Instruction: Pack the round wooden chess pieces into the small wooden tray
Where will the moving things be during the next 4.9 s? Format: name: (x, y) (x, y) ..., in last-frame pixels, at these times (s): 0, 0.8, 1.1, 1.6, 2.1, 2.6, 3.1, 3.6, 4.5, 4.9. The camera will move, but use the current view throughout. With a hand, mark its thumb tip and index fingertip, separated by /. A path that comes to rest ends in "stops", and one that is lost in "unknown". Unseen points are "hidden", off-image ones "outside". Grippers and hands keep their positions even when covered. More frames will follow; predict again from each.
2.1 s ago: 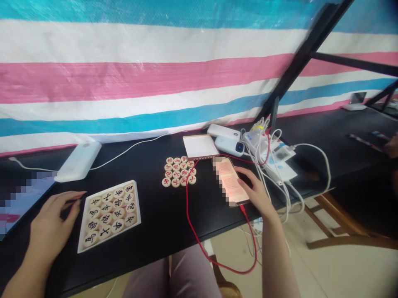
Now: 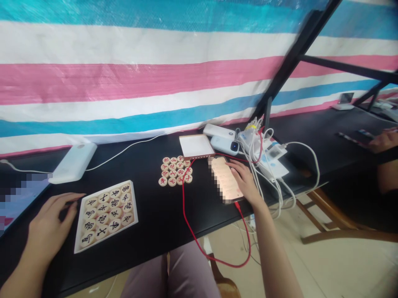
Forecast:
small square wooden tray: (107, 215) (107, 215) (107, 215) (107, 215) (107, 215) (117, 206) (117, 206) (119, 207) stops
round wooden chess piece, red character: hidden hidden hidden hidden hidden hidden hidden (145, 189) (99, 193) (102, 196)
left hand: (79, 203)/(82, 198) (72, 207)/(81, 198) (68, 212)/(79, 200) (76, 206)/(87, 196) (83, 205)/(90, 198) (94, 192)/(97, 190) (95, 193)/(97, 191) (97, 194)/(100, 192) (99, 196)/(104, 189) (104, 196)/(104, 191)
right hand: (233, 170)/(226, 164) (224, 196)/(238, 172) (228, 195)/(244, 174) (155, 195)/(153, 176) (148, 190)/(147, 178) (157, 185)/(156, 176) (161, 191)/(160, 187) (148, 198)/(141, 191) (105, 198)/(99, 195) (165, 194)/(165, 177)

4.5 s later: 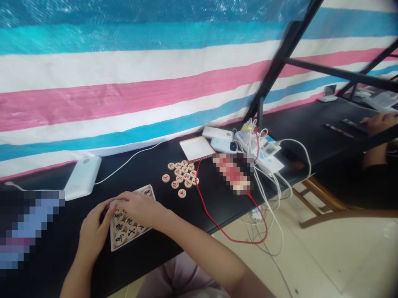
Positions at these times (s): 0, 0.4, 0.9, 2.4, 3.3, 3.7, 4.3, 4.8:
round wooden chess piece, red character: (182, 193) (176, 197) (169, 201) (125, 203) stops
round wooden chess piece, red character: hidden hidden (180, 183) hidden hidden (134, 203) stops
round wooden chess piece, red character: hidden hidden hidden hidden hidden (181, 183) (182, 185) (173, 198)
left hand: (114, 207)/(116, 200) (117, 207)/(116, 202) (116, 205)/(116, 201) (124, 211)/(124, 200) (125, 211)/(123, 202) (123, 211)/(120, 195) (126, 214)/(133, 206) (127, 216)/(133, 205)
right hand: (120, 209)/(114, 207) (176, 199)/(174, 183) (171, 205)/(171, 203) (175, 196)/(169, 185) (137, 209)/(139, 209) (140, 205)/(135, 202) (183, 198)/(178, 189) (176, 203)/(168, 197)

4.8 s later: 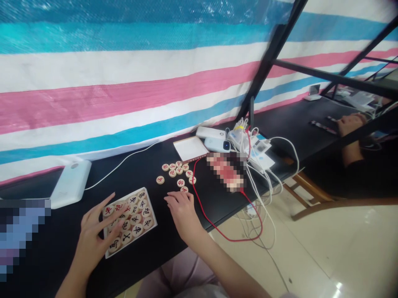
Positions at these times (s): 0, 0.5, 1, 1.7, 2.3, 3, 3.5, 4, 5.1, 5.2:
round wooden chess piece, red character: (126, 207) (126, 206) (127, 203) (129, 199) stops
round wooden chess piece, red character: (169, 200) (154, 197) (139, 194) stops
left hand: (121, 221)/(127, 209) (122, 217)/(123, 204) (123, 213)/(124, 198) (136, 206)/(134, 189) (138, 200)/(141, 190) (124, 208)/(123, 195) (122, 210)/(118, 202) (115, 215)/(112, 203) stops
right hand: (171, 205)/(163, 200) (144, 214)/(138, 211) (146, 208)/(134, 197) (231, 172)/(226, 172) (234, 174)/(228, 170) (235, 176)/(229, 169) (238, 175)/(231, 173) stops

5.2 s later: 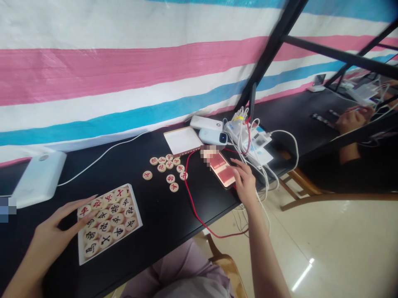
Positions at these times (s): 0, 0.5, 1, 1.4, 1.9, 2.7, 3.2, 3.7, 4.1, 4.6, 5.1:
round wooden chess piece, red character: (174, 186) (174, 186) (174, 186) (174, 186) (174, 186) (174, 186) (174, 186) (174, 186) (174, 186) (173, 190) (172, 195)
right hand: (234, 170)/(226, 167) (232, 171)/(224, 169) (235, 171)/(226, 167) (231, 172)/(224, 168) (235, 171)/(226, 169) (235, 171)/(224, 175) (232, 172)/(221, 175) (232, 171)/(222, 172) (231, 171)/(223, 166) (174, 200)/(168, 184) (175, 205)/(165, 191)

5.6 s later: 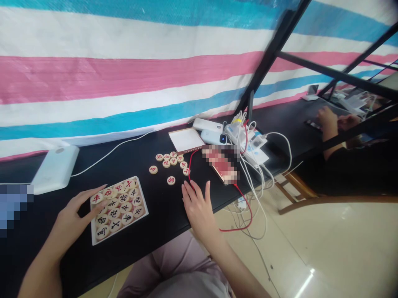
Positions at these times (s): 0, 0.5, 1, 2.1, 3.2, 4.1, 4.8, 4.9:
round wooden chess piece, red character: (158, 196) (134, 208) (97, 210) hidden (99, 209) stops
round wooden chess piece, red character: (171, 180) (171, 180) (171, 180) (171, 193) (112, 203) stops
round wooden chess piece, red character: (186, 171) (186, 171) (186, 171) (186, 171) (186, 171) (171, 191) (121, 202) (121, 201)
left hand: (104, 203)/(103, 189) (103, 202)/(101, 187) (95, 203)/(98, 192) (100, 206)/(99, 192) (104, 206)/(103, 190) stops
right hand: (185, 201)/(180, 186) (135, 213)/(135, 209) (105, 217)/(95, 212) (166, 200)/(165, 194) (149, 190)/(140, 181) (175, 201)/(164, 192) (128, 206)/(119, 207) (127, 206)/(117, 206)

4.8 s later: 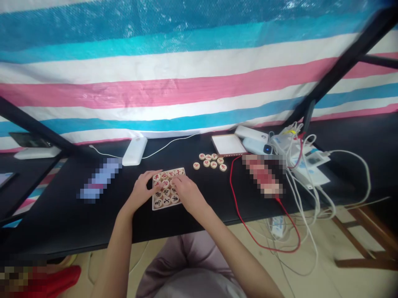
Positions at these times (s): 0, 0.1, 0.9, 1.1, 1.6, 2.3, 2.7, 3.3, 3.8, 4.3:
round wooden chess piece, red character: (197, 166) (197, 166) (192, 172) (191, 176) (184, 186) (181, 180) stops
round wooden chess piece, red character: (206, 163) (206, 163) (206, 163) (206, 163) (206, 163) (206, 163) (206, 163) (206, 163) (207, 163) (203, 178)
left hand: (162, 184)/(162, 172) (162, 184)/(162, 172) (162, 182)/(161, 171) (162, 183)/(161, 171) (162, 183)/(161, 171) (162, 182)/(161, 171) (161, 181)/(162, 171) (162, 181)/(161, 170) (161, 202)/(146, 175) (165, 210)/(151, 178)
right hand: (178, 187)/(172, 186) (177, 187)/(170, 185) (195, 179)/(193, 171) (192, 179)/(191, 178) (185, 191)/(186, 188) (231, 186)/(223, 175) (276, 197)/(272, 191) (236, 183)/(231, 174) (207, 174)/(207, 163) (197, 180)/(201, 179)

